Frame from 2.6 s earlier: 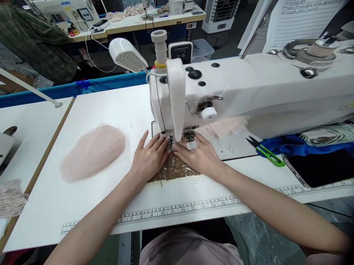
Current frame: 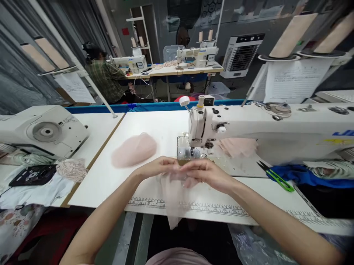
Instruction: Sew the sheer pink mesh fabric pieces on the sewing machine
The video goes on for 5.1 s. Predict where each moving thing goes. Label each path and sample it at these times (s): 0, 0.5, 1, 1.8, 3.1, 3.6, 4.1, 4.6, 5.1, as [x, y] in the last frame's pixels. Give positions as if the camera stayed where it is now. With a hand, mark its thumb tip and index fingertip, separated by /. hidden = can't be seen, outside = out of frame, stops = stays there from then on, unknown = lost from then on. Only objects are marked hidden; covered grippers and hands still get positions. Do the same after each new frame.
sheer pink mesh piece: [175, 193] [134, 147] [138, 148] [140, 147] hidden hidden hidden hidden hidden
sheer pink mesh piece: hidden hidden hidden hidden [255, 214] [229, 225] [204, 218] [202, 194] [197, 188]
left hand: [179, 167]/[178, 174] [125, 135]/[127, 139] [130, 138]/[131, 135] [137, 130]/[140, 127] [230, 165]/[235, 158] [217, 201]/[205, 210] [193, 178]/[182, 200] [202, 169]/[191, 170] [191, 165]/[191, 167]
right hand: [187, 174]/[180, 173] [153, 152]/[149, 137] [154, 148]/[149, 136] [167, 153]/[154, 147] [246, 201]/[254, 206] [207, 187]/[224, 194] [209, 198]/[211, 198] [201, 172]/[198, 173] [197, 163]/[196, 168]

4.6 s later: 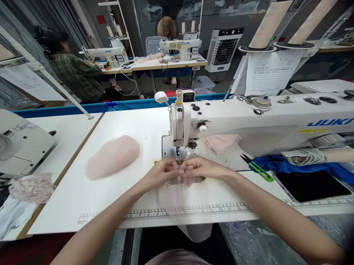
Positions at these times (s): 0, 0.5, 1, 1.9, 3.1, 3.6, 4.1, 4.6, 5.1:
sheer pink mesh piece: [185, 200] [182, 191] [182, 191] [183, 191] [182, 195] [182, 183] [184, 181] [184, 176] [185, 173]
left hand: [185, 172]/[175, 173] [176, 167]/[176, 168] [175, 166]/[176, 169] [177, 167]/[175, 170] [181, 175]/[180, 177] [177, 169]/[179, 162] [178, 167]/[185, 162] [177, 164]/[183, 157] [179, 165]/[182, 157]
right hand: [183, 176]/[182, 176] [181, 165]/[181, 169] [182, 167]/[179, 166] [182, 168]/[180, 168] [186, 176]/[182, 178] [182, 159]/[181, 160] [185, 161]/[182, 159] [186, 159]/[186, 161] [186, 159]/[188, 161]

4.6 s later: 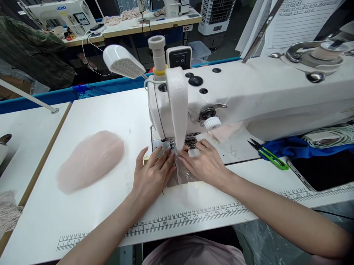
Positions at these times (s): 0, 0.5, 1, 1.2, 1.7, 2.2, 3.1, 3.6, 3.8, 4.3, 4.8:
sheer pink mesh piece: [181, 177] [182, 173] [182, 174] [182, 173] [176, 169] [177, 165] [181, 165] [178, 162] [177, 160] [176, 156] [175, 153]
left hand: [172, 164]/[178, 153] [174, 164]/[177, 153] [174, 163]/[176, 152] [174, 162]/[176, 151] [173, 184]/[170, 179] [166, 167]/[176, 161] [172, 175]/[181, 169] [171, 173]/[179, 165] [170, 168]/[177, 161] [167, 160]/[174, 154] [167, 155]/[171, 153]
right hand: [182, 155]/[183, 156] [182, 154]/[185, 155] [184, 153]/[185, 155] [183, 153]/[185, 154] [194, 187]/[195, 189] [188, 168]/[182, 167] [189, 170]/[186, 174] [189, 168]/[184, 171] [188, 163]/[183, 166] [185, 156]/[178, 156] [181, 151]/[183, 156]

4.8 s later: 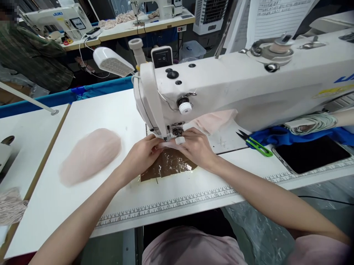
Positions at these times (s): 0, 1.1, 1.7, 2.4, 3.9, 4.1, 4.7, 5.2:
sheer pink mesh piece: [168, 145] [168, 152] [166, 145] [166, 148] [163, 143] [164, 156] [170, 161] [171, 160]
left hand: [160, 147]/[165, 146] [164, 160]/[171, 154] [161, 152]/[168, 145] [162, 158]/[167, 150] [163, 153]/[159, 148] [158, 151]/[158, 150] [165, 155]/[168, 147] [166, 157]/[168, 147]
right hand: [172, 143]/[175, 147] [177, 153]/[172, 157] [178, 145]/[170, 148] [173, 151]/[169, 151] [179, 144]/[174, 148] [179, 147]/[168, 149] [177, 146]/[173, 148] [175, 147]/[174, 148]

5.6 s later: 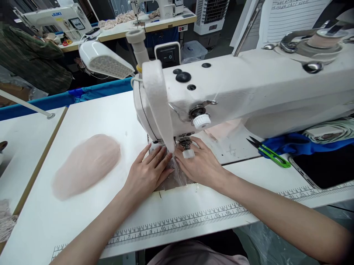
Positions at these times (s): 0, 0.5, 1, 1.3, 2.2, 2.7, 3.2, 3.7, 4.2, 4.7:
sheer pink mesh piece: [176, 171] [174, 169] [176, 171] [175, 174] [174, 170] [173, 167] [171, 159] [169, 155] [167, 150] [166, 147]
left hand: [171, 167]/[172, 156] [175, 176]/[173, 156] [168, 174]/[172, 172] [173, 179]/[176, 163] [168, 171]/[175, 161] [167, 172]/[172, 162] [165, 172]/[173, 162] [167, 172]/[172, 161] [167, 168]/[171, 157] [166, 161]/[169, 148]
right hand: [179, 157]/[177, 155] [180, 157]/[175, 156] [175, 185]/[172, 162] [180, 165]/[177, 170] [181, 163]/[177, 168] [181, 163]/[174, 165] [180, 164]/[174, 163] [182, 162]/[173, 161] [184, 158]/[173, 159] [184, 154]/[175, 156]

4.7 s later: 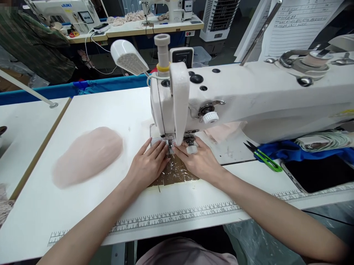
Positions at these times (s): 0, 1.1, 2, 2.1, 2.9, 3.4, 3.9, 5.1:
sheer pink mesh piece: [169, 144] [169, 167] [151, 177] [150, 176] [151, 176] [155, 175] [154, 175] [175, 185]
left hand: [168, 158]/[171, 146] [164, 165]/[161, 159] [178, 180]/[182, 171] [178, 179]/[182, 170] [178, 180]/[181, 176] [176, 181]/[180, 180] [178, 181]/[183, 176] [166, 168]/[166, 173]
right hand: [186, 152]/[176, 154] [186, 164]/[179, 174] [174, 181]/[158, 180] [173, 182]/[156, 182] [174, 183]/[160, 181] [173, 184]/[165, 176] [173, 185]/[160, 180] [184, 163]/[183, 164]

